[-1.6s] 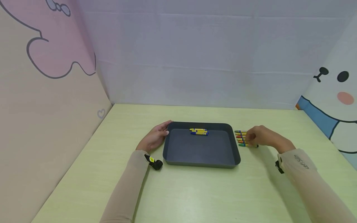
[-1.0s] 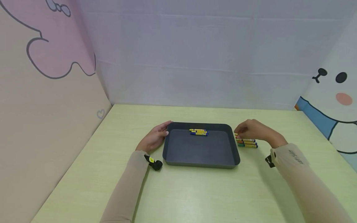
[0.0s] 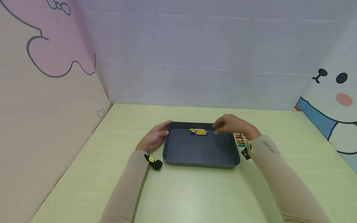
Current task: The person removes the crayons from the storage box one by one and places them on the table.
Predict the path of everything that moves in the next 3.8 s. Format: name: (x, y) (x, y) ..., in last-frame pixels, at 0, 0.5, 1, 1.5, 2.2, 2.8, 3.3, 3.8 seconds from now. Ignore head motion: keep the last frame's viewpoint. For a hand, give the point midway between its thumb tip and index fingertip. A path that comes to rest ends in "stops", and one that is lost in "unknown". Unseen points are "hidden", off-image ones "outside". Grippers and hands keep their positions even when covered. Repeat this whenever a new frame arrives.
blue crayon with yellow wrapper: (199, 133) (199, 133) (199, 133) (199, 135) (199, 136) (200, 136) (205, 136) (216, 135)
right hand: (213, 130) (205, 132) (202, 134) (200, 136) (200, 137) (202, 137) (207, 137) (218, 137)

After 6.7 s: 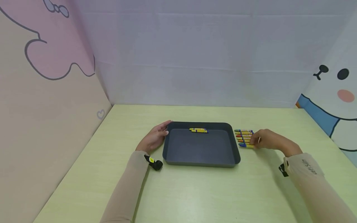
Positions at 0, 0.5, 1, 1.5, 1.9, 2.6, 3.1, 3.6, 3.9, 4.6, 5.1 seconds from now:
right hand: (252, 147) (252, 148) (251, 148) (248, 142) (241, 136) (224, 130) (213, 129) (205, 131) (202, 131) (201, 133) (200, 134)

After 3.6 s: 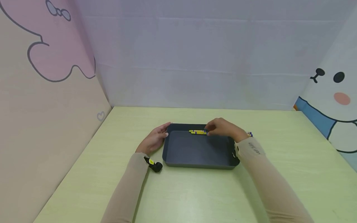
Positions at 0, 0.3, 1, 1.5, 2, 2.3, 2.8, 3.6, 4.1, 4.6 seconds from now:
yellow crayon with black bands: (199, 133) (199, 133) (199, 133) (199, 133) (199, 133) (199, 135) (199, 135) (200, 134) (203, 134) (208, 133)

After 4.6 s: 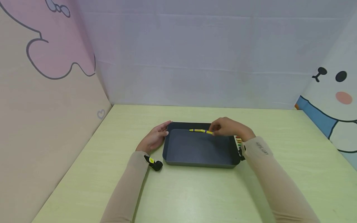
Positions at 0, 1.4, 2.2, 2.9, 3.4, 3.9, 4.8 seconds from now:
yellow crayon with black bands: (209, 132) (230, 136) (241, 141) (248, 145) (249, 149) stops
right hand: (210, 134) (232, 136) (242, 141) (249, 146) (251, 150) stops

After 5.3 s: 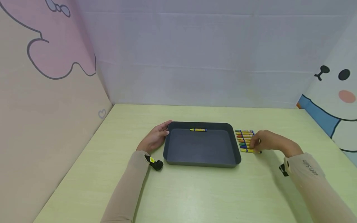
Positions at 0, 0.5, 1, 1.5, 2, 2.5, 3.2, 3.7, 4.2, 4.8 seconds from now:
right hand: (252, 150) (246, 140) (236, 132) (226, 127) (216, 125) (208, 127) (200, 129) (199, 131) stops

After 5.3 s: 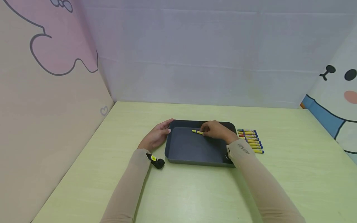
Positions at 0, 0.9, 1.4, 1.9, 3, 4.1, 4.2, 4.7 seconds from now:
yellow crayon with blue bands: (200, 133) (201, 131) (203, 130) (205, 130) (224, 133) (246, 142) (248, 143) (252, 147)
right hand: (201, 133) (201, 132) (204, 132) (207, 132) (226, 134) (247, 143) (249, 145) (252, 149)

